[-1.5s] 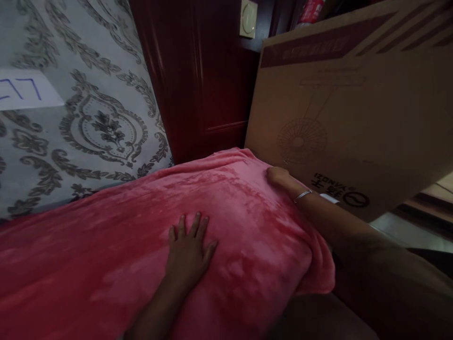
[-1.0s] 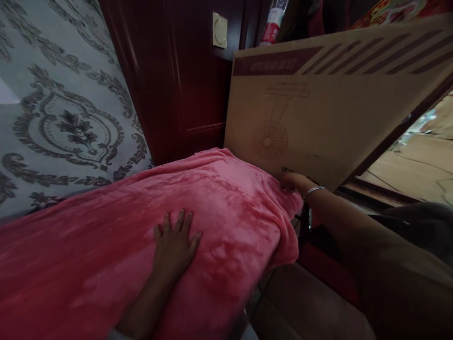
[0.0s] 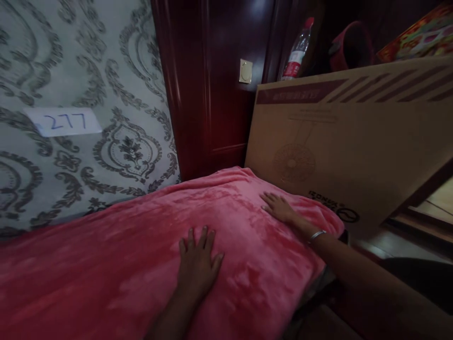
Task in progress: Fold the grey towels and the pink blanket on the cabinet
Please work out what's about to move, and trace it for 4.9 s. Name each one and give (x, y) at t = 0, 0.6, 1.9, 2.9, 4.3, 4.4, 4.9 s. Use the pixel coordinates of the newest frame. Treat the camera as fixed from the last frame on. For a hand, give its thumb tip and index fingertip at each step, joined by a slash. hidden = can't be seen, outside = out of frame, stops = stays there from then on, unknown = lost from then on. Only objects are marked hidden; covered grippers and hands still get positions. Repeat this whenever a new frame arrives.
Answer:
pink fleece blanket: (173, 260) (176, 261) (183, 262) (179, 259) (181, 265) stops
left hand: (217, 252)/(213, 232) (213, 252)/(204, 232) stops
right hand: (267, 204)/(263, 194) (234, 185)/(230, 175) (236, 185)/(236, 183) (236, 162)/(243, 151) (223, 185)/(223, 181) (223, 186)/(223, 182) (232, 190)/(232, 184)

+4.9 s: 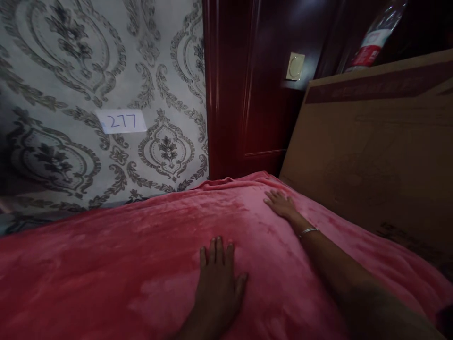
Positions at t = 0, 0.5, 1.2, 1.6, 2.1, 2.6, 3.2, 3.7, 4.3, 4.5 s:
left hand: (243, 272)/(231, 245) (243, 272)/(232, 244) (226, 306)/(220, 271) outside outside outside/(190, 318) outside outside outside outside
right hand: (264, 199)/(264, 193) (264, 214)/(262, 203) (257, 233)/(257, 222) (248, 270)/(246, 246) (251, 271)/(247, 247) (249, 269)/(247, 247) (247, 264)/(245, 244) outside/(151, 297) (293, 259)/(292, 243) (231, 278)/(230, 249)

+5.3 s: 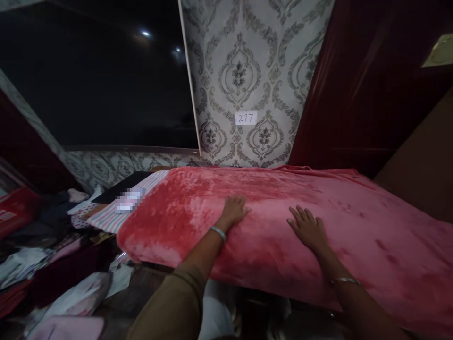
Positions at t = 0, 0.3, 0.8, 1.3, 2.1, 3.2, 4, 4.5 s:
left hand: (247, 209)/(244, 199) (182, 203)/(177, 198) (193, 202)/(186, 198) (281, 237)/(280, 221) (236, 210)/(233, 199) (234, 209)/(232, 198) (235, 211)/(233, 200) (259, 213)/(258, 201)
right hand: (290, 219)/(290, 209) (290, 220)/(289, 210) (289, 219)/(289, 209) (289, 219)/(289, 209) (261, 211)/(260, 201) (344, 218)/(347, 212) (309, 220)/(311, 211) (310, 220)/(312, 211)

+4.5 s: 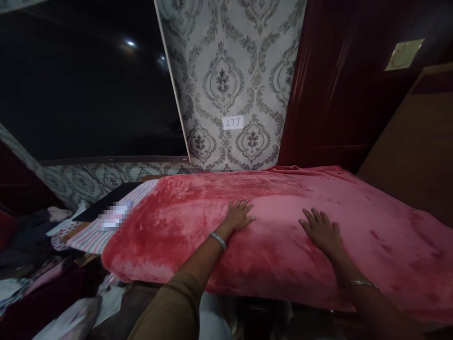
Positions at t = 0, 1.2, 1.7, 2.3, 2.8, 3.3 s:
left hand: (253, 217)/(251, 205) (168, 212)/(165, 206) (167, 211)/(164, 206) (167, 210)/(165, 205) (172, 209)/(167, 205) (241, 233)/(240, 218)
right hand: (303, 220)/(304, 211) (235, 222)/(231, 211) (308, 202)/(309, 197) (331, 217)/(333, 211) (280, 230)/(279, 218) unknown

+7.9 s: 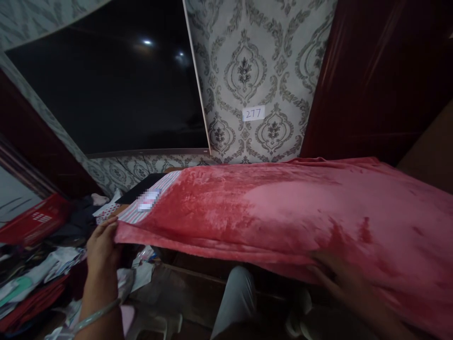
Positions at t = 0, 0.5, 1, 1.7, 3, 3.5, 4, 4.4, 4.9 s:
left hand: (120, 224)/(116, 220) (131, 243)/(136, 240) (155, 222)/(155, 218) (268, 203)/(267, 193) (217, 187)/(210, 183) (230, 193)/(232, 190) (242, 192)/(243, 194) (243, 186)/(244, 189) (249, 200)/(246, 195)
right hand: (311, 265)/(304, 259) (299, 283)/(297, 284) (304, 223)/(297, 214) (289, 206)/(287, 197) (293, 211)/(290, 201) (291, 205)/(289, 197) (272, 192)/(270, 192) (263, 196)/(261, 190) (273, 192)/(269, 195)

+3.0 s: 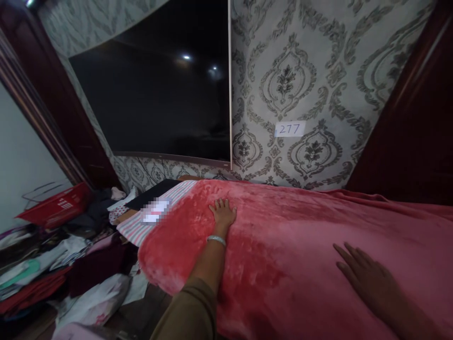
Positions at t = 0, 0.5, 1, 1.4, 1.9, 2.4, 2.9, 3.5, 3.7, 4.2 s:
pink fleece blanket: (290, 260) (290, 260) (297, 263) (301, 264) (298, 262) (293, 265) (301, 275) (314, 269) (311, 268) (310, 270)
left hand: (235, 208)/(226, 200) (250, 219)/(252, 215) (266, 222)/(267, 225) (270, 217)/(271, 221) (277, 238)/(273, 230) (271, 235)/(269, 236) (280, 272)/(275, 269) (222, 240)/(226, 243) (222, 232)/(225, 237) (227, 229)/(229, 236)
right hand: (339, 267)/(334, 248) (338, 258)/(334, 244) (310, 233)/(305, 231) (297, 238)/(294, 227) (316, 237)/(308, 239) (310, 247)/(299, 244) (349, 283)/(331, 273) (341, 292)/(332, 287) (339, 288)/(330, 286) (338, 280)/(341, 290)

